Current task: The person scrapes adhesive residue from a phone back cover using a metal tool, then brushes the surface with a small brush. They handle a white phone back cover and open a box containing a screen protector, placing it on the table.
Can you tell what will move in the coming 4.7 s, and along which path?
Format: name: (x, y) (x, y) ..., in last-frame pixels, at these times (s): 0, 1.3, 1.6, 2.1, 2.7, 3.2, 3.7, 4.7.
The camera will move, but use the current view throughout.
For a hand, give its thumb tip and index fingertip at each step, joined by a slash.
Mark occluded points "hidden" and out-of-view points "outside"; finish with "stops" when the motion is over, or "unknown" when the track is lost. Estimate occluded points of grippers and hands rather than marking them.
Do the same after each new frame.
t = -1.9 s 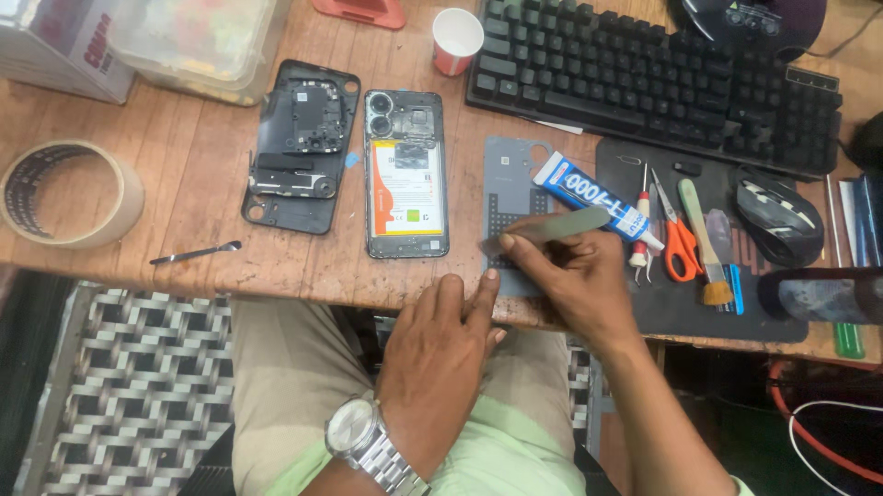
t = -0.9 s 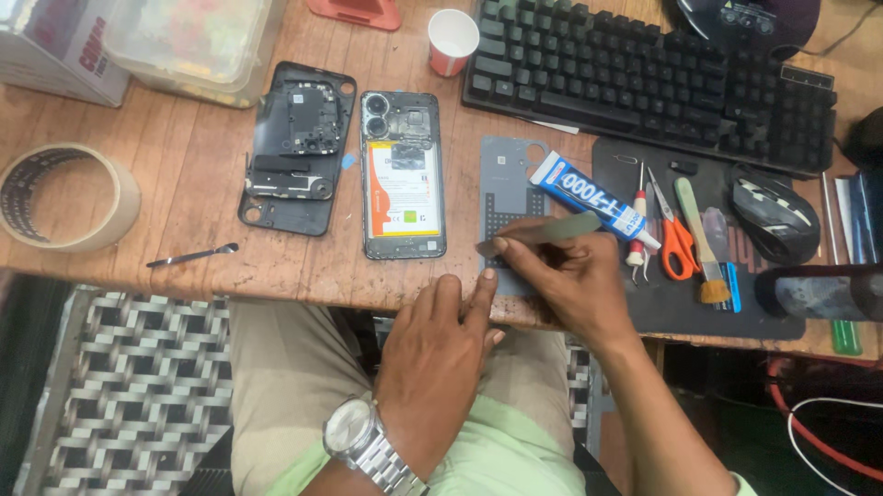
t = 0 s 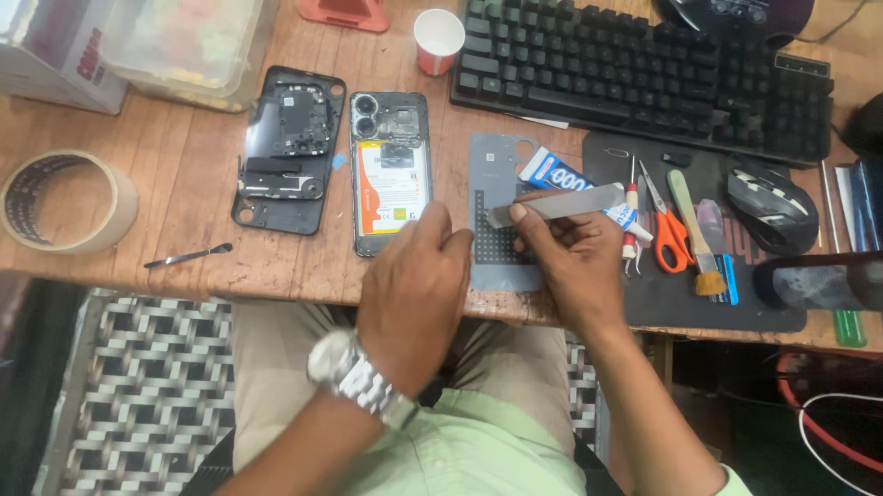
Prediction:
flat metal scraper tool: (555, 207) (568, 206) (561, 219) (564, 222) (558, 220) (599, 223) (565, 229) (538, 159)
left hand: (462, 252)/(459, 251) (486, 252)/(480, 229) (479, 261)/(475, 236) (473, 235)/(476, 210) (475, 218)/(462, 209) (503, 269)/(504, 223) (503, 227)/(497, 226) (496, 273)/(492, 240)
right hand: (516, 215)/(516, 209) (527, 219)/(525, 210) (528, 231)/(528, 220) (528, 235)/(525, 231) (525, 238)/(525, 231) (561, 242)/(549, 235) (590, 251)/(578, 224) (492, 176)/(494, 179)

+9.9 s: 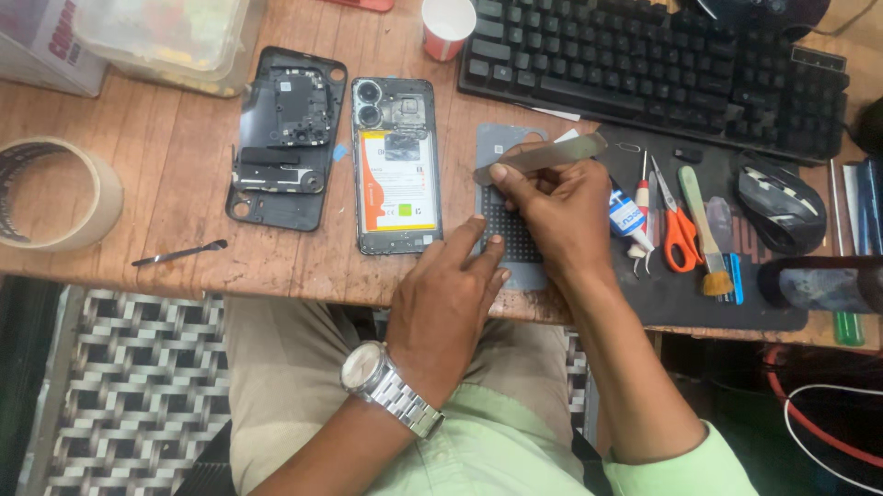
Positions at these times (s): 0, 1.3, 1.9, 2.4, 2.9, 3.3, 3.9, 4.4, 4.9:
flat metal scraper tool: (542, 157) (543, 154) (555, 156) (543, 171) (540, 174) (542, 171) (541, 175) (553, 182) (553, 185)
right hand: (495, 174)/(497, 172) (491, 179)/(491, 173) (506, 168)/(511, 163) (493, 185)/(506, 175) (493, 192)/(501, 183) (492, 188)/(503, 178) (493, 196)/(497, 189) (509, 195)/(506, 195) (509, 197)/(510, 192)

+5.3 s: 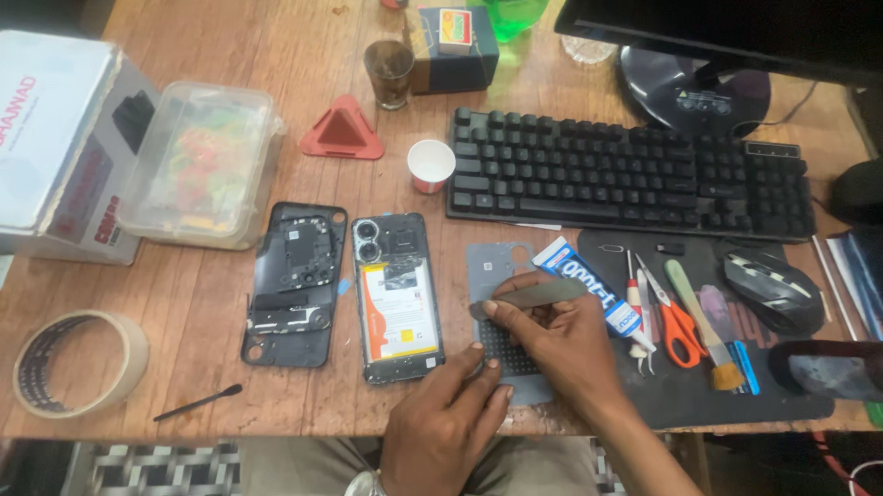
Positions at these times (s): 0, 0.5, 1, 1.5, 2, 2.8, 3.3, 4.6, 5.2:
flat metal scraper tool: (530, 296) (530, 292) (521, 306) (518, 308) (525, 306) (524, 312) (523, 317) (525, 314) (521, 322)
left hand: (503, 395)/(491, 364) (501, 390)/(490, 368) (496, 390)/(488, 382) stops
right hand: (492, 310)/(494, 304) (489, 309)/(491, 304) (487, 323)/(487, 318) (484, 325)/(484, 319) (485, 327)/(483, 324) (488, 327)/(487, 322) (488, 334)/(487, 326) (489, 328)/(487, 321) (485, 340)/(484, 334)

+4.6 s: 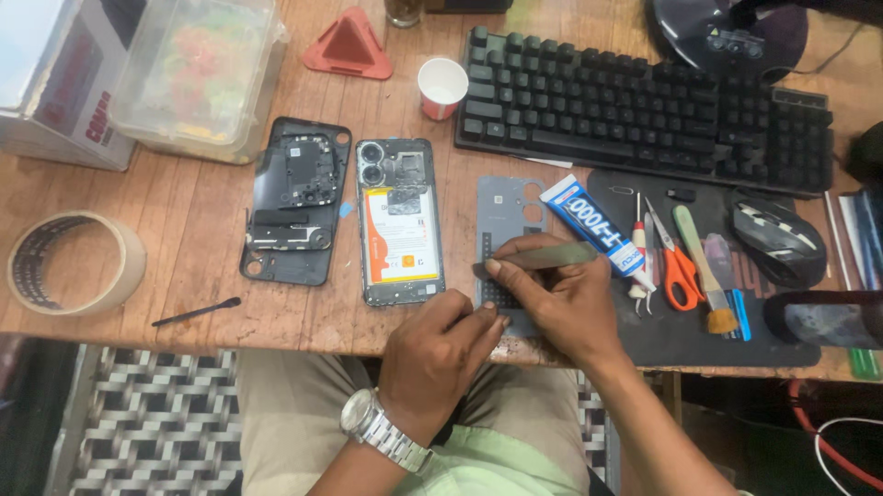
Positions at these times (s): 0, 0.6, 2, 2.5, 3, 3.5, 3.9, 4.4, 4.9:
flat metal scraper tool: (537, 258) (532, 266) (530, 264) (537, 254) (539, 255) (533, 243) (533, 241) (530, 236) (532, 232)
right hand: (497, 270)/(497, 263) (493, 281)/(492, 275) (495, 275)/(495, 269) (497, 268)/(498, 261) (498, 265)/(498, 258) (496, 253)/(498, 247) (491, 255)/(493, 249) (489, 252)/(490, 246) (490, 249)/(491, 241)

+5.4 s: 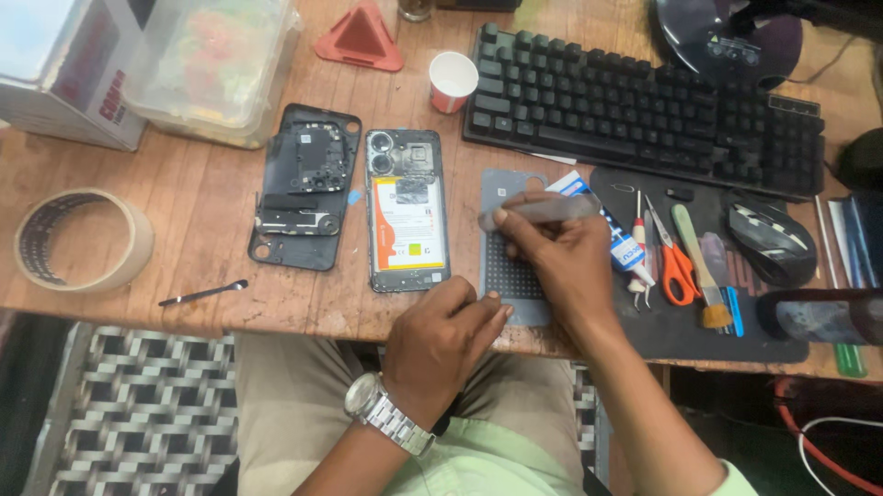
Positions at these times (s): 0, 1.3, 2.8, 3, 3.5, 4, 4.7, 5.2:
flat metal scraper tool: (542, 211) (740, 221) (687, 318) stops
small green-handled brush: (700, 266) (700, 266) (510, 241) (543, 323) (510, 306) (540, 300) (547, 402) (569, 291)
left hand: (503, 313)/(491, 309) (591, 281)/(572, 274) (509, 408)/(496, 326) (505, 395)/(492, 330) (499, 421)/(489, 344) (452, 305)/(485, 250) (469, 264)/(485, 249) (486, 294)/(482, 254)
right hand: (499, 216)/(500, 210) (721, 247)/(735, 224) (536, 272)/(497, 231) (524, 347)/(501, 322) (547, 331)/(483, 285) (551, 318)/(523, 285) (530, 408)/(507, 387) (600, 319)/(561, 282)

